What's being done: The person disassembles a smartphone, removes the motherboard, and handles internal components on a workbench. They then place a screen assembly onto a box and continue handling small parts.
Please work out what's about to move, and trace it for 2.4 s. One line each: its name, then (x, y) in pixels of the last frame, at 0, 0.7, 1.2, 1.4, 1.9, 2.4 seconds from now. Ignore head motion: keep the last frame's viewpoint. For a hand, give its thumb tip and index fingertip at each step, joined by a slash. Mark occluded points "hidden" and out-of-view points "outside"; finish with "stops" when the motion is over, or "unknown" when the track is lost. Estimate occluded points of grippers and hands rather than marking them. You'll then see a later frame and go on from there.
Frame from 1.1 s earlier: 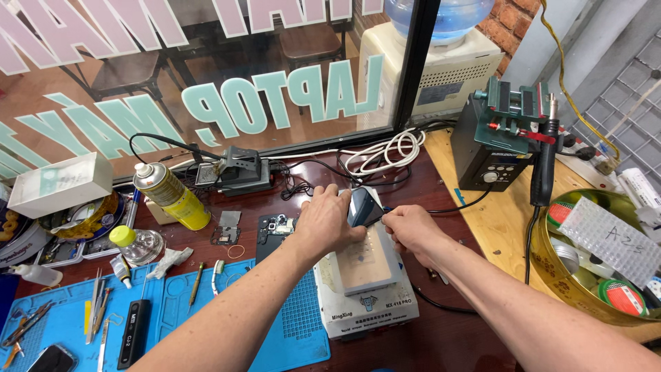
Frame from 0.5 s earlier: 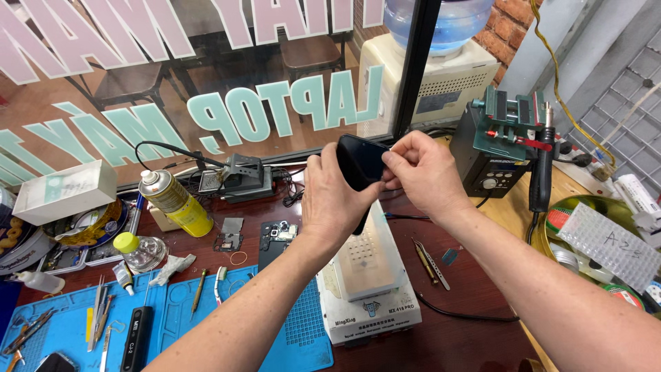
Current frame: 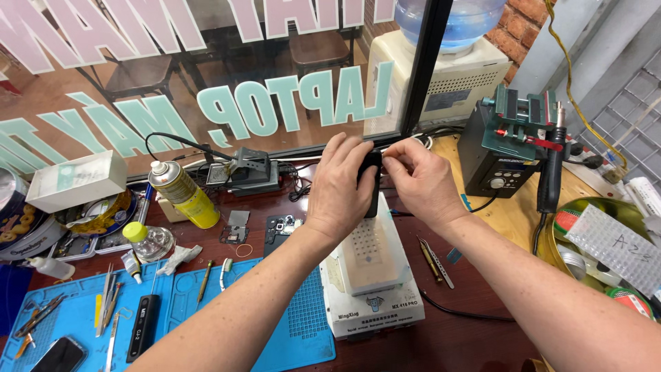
black smartphone screen assembly: (370, 181) (370, 181) (359, 178) (356, 204) (358, 234) (354, 234)
left hand: (372, 170)/(369, 142) (372, 176)/(368, 148) (348, 151)/(338, 140) (317, 179)/(316, 176) (318, 231)/(317, 221) (309, 238)/(305, 232)
right hand: (387, 159)/(386, 156) (384, 160)/(387, 160) (375, 175)/(371, 164) (364, 184)/(361, 179) (359, 213)/(358, 209) (355, 216)/(356, 213)

